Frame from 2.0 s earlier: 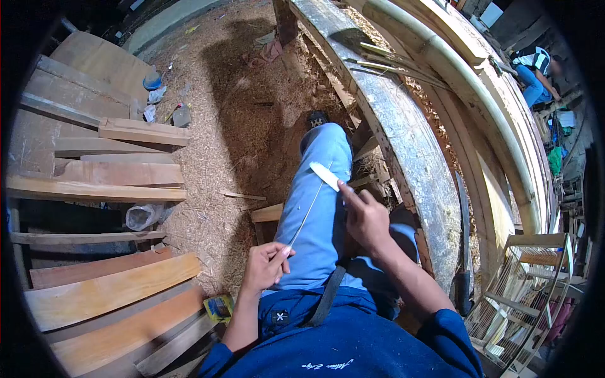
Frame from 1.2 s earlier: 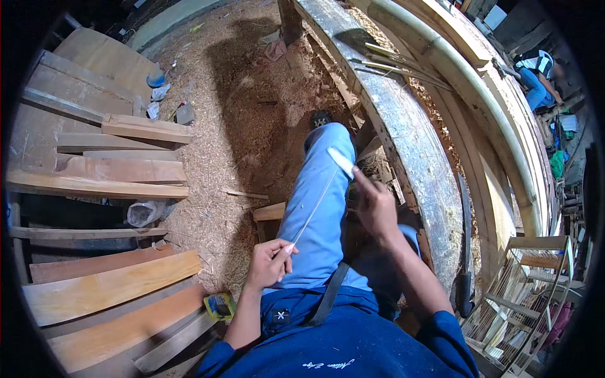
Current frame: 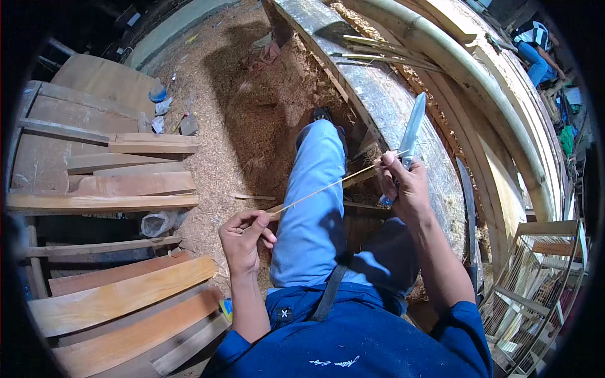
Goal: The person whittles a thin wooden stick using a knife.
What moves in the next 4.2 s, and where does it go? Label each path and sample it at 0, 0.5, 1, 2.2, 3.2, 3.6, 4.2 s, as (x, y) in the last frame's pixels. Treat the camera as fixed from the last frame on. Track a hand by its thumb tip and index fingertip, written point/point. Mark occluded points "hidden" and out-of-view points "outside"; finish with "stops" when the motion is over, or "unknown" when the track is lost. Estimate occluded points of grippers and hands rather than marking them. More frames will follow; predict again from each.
steel knife: (405, 153) (399, 157) (394, 167) (336, 186) (321, 210) (321, 189) (332, 205)
thin wooden stick: (331, 185) (325, 178) (292, 184) (299, 238) (285, 259) (284, 254) (290, 256)
left hand: (264, 215)/(263, 211) (285, 191)/(280, 173) (299, 181)/(286, 165) (308, 222)/(311, 214) (304, 219)/(306, 225) (300, 209)/(306, 208) (314, 209)/(320, 207)
right hand: (387, 156)/(380, 163) (375, 162)/(371, 165) (368, 169)/(365, 170) (331, 202)/(335, 187) (324, 218)/(327, 212) (335, 210)/(321, 187) (333, 221)/(329, 186)

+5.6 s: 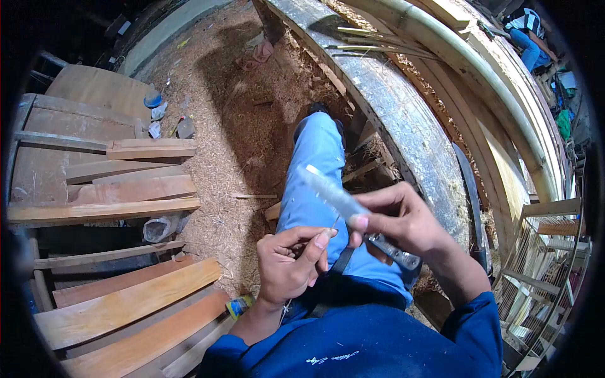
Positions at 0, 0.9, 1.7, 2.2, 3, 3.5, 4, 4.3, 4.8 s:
steel knife: (359, 216) (346, 238) (345, 242) (352, 229) (374, 200) (347, 241) (346, 241) (350, 241) (372, 205)
left hand: (324, 234)/(331, 238) (332, 240)/(338, 242) (329, 244)/(334, 248) (326, 242)/(334, 247) (327, 242)/(334, 243) (328, 243)/(336, 245) (326, 245)/(332, 250) stops
right hand: (355, 224)/(336, 212) (341, 239)/(320, 221) (344, 243)/(323, 231) (350, 233)/(330, 223) (370, 199)/(352, 191) (344, 246)/(322, 235) (345, 247)/(323, 229) (349, 247)/(326, 218) (367, 212)/(347, 199)

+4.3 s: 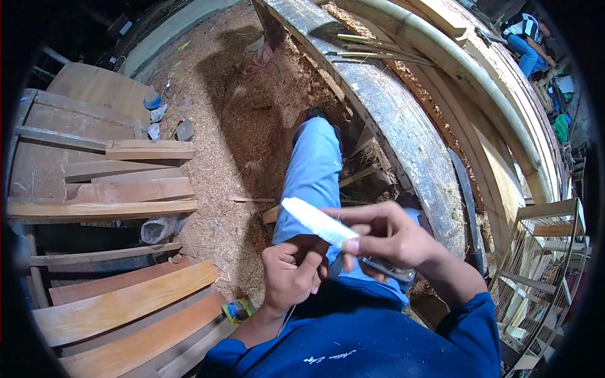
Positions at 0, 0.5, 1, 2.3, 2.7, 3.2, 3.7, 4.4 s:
steel knife: (348, 240) (369, 206) (344, 246) (344, 245) (355, 225) (370, 206) (356, 221) (370, 205)
right hand: (347, 246)/(325, 218) (365, 212)/(345, 200) (342, 250)/(319, 236) (343, 249)/(320, 238) (355, 227)/(333, 214) (368, 207)/(345, 192) (353, 223)/(338, 218) (368, 204)/(348, 193)

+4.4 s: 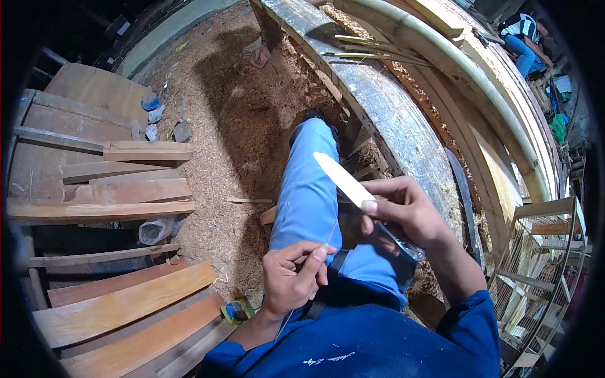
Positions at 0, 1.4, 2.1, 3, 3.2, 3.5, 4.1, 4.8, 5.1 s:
steel knife: (368, 204) (353, 221) (369, 205) (350, 235) (369, 203) (343, 244) (352, 232) (383, 188) (340, 249)
thin wooden stick: (307, 278) (308, 277) (304, 279) (310, 271) (321, 260) (328, 238) (331, 237) (341, 239) (335, 223)
right hand: (366, 204)/(346, 193) (351, 222)/(337, 219) (364, 209)/(345, 195) (349, 241)/(327, 225) (370, 205)/(348, 190) (341, 249)/(321, 238) (351, 234)/(332, 228) (382, 190)/(363, 186) (337, 252)/(318, 244)

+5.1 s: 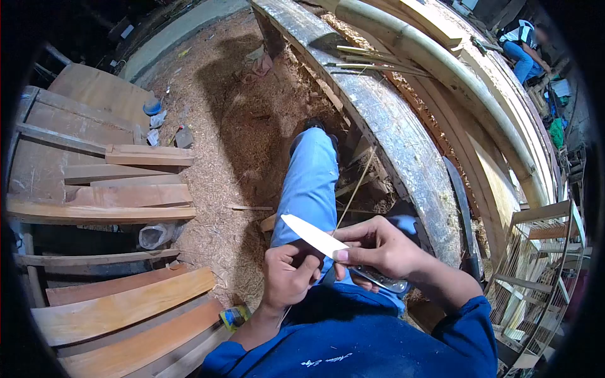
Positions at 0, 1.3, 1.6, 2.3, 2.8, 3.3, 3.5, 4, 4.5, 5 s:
steel knife: (341, 253) (378, 212) (367, 223) (348, 247) (357, 237) (379, 204) (358, 232) (350, 244) (371, 208) (372, 211)
right hand: (339, 256)/(319, 249) (380, 213)/(356, 208) (366, 227)/(345, 223) (346, 253)/(327, 247) (357, 240)/(337, 234) (381, 204)/(362, 200) (357, 236)/(337, 227) (348, 246)/(328, 241) (373, 209)/(354, 206) (371, 213)/(352, 211)

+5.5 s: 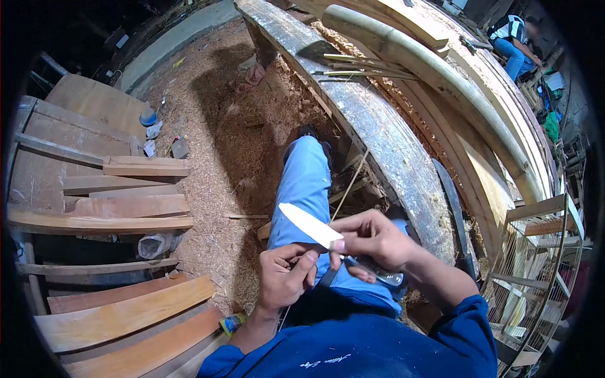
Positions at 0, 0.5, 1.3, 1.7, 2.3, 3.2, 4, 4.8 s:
steel knife: (338, 243) (363, 205) (365, 204) (356, 215) (345, 233) (348, 232) (401, 186) (397, 185)
thin wooden stick: (329, 228) (326, 237) (326, 236) (325, 237) (327, 233) (329, 230) (340, 232) (315, 235)
left hand: (316, 251)/(325, 251) (312, 258)/(321, 259) (311, 257)/(321, 263) (309, 259)/(320, 266) (311, 256)/(323, 263) (314, 255)/(322, 256) (322, 258)/(323, 255) (304, 249)/(302, 245)
right hand: (337, 245)/(320, 243) (364, 206)/(347, 209) (365, 205)/(350, 208) (357, 218)/(344, 220) (346, 236)/(328, 233) (346, 235)/(332, 236) (377, 179)/(370, 184) (370, 177)/(371, 182)

